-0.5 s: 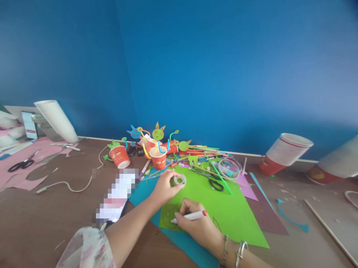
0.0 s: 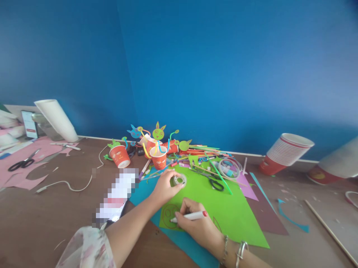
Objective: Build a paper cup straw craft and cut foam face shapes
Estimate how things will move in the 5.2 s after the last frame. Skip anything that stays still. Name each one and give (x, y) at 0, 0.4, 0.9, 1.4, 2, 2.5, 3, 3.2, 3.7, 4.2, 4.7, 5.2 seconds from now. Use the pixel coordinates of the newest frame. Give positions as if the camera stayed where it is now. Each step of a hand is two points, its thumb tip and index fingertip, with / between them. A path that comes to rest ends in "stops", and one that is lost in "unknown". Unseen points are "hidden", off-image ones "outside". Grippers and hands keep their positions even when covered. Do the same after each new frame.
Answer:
white marker with red end: (190, 217) (190, 217) (194, 211) (191, 216) (192, 216) (195, 211) (191, 215) (191, 214) (191, 215) (194, 213) (194, 214) (192, 216)
right hand: (177, 215)/(184, 220) (177, 214)/(184, 219) (180, 207)/(186, 213) (179, 213)/(186, 219) (180, 214)/(187, 219) (181, 208)/(187, 214) (178, 212)/(185, 218) (179, 211)/(185, 218) (179, 211)/(185, 218) (183, 209)/(188, 214) (183, 211)/(188, 217) (180, 212)/(186, 218)

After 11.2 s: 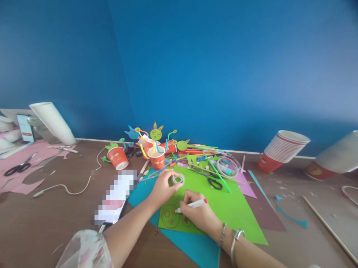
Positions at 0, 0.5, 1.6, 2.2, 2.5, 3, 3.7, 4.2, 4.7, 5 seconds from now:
white marker with red end: (192, 205) (192, 205) (186, 208) stops
right hand: (181, 204)/(187, 208) (180, 204)/(186, 208) (174, 206)/(181, 209) stops

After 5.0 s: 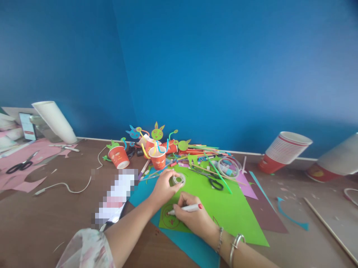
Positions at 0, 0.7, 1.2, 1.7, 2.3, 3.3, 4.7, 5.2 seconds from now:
white marker with red end: (186, 209) (194, 200) (191, 198) (189, 199) (192, 199) (193, 199) (187, 203) (186, 203)
right hand: (175, 206)/(182, 211) (180, 195)/(186, 202) (181, 197)/(186, 203) (180, 200)/(184, 204) (182, 198)/(186, 204) (185, 199)/(188, 203) (177, 204)/(183, 206) (177, 203)/(182, 206)

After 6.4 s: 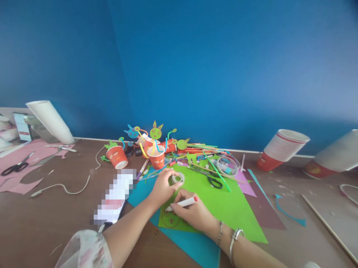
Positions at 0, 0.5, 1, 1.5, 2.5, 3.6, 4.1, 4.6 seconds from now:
white marker with red end: (183, 203) (197, 188) (228, 167) (213, 183) (214, 174) (215, 186) (218, 180) (190, 166)
red marker cap: (173, 163) (173, 163) (173, 163) (173, 163) hidden (197, 172) (201, 175) (180, 165)
clear tape roll: (178, 178) (177, 178) (177, 178) (180, 179) (184, 184) stops
left hand: (179, 182)/(179, 177) (179, 183)/(179, 176) (177, 183)/(178, 174) (179, 183)/(177, 170) (170, 167)/(176, 162) (198, 166)/(196, 175) (200, 167)/(195, 183) (178, 164)/(177, 167)
right hand: (173, 206)/(178, 209) (190, 186)/(195, 193) (220, 160)/(215, 164) (204, 177)/(198, 172) (211, 176)/(204, 172) (210, 179)/(206, 183) (216, 171)/(211, 178) (218, 177)/(213, 179)

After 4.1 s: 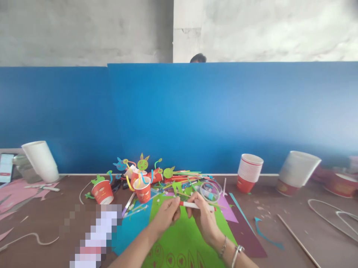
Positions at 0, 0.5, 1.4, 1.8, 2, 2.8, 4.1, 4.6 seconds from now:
white marker with red end: (197, 206) (175, 194) (175, 199) stops
red marker cap: (181, 203) (165, 195) (163, 201) stops
black-handled scissors: (186, 196) (195, 205) (196, 219) (209, 230) (211, 230) outside outside hidden
left hand: (180, 195)/(177, 213) (163, 194)/(162, 198) outside outside outside (195, 267)/outside (196, 265)/outside (196, 263)/outside
right hand: (194, 197)/(190, 205) (201, 204)/(197, 207) (207, 226)/(197, 215) (207, 235)/(204, 230) (205, 234)/(213, 239) outside outside unknown

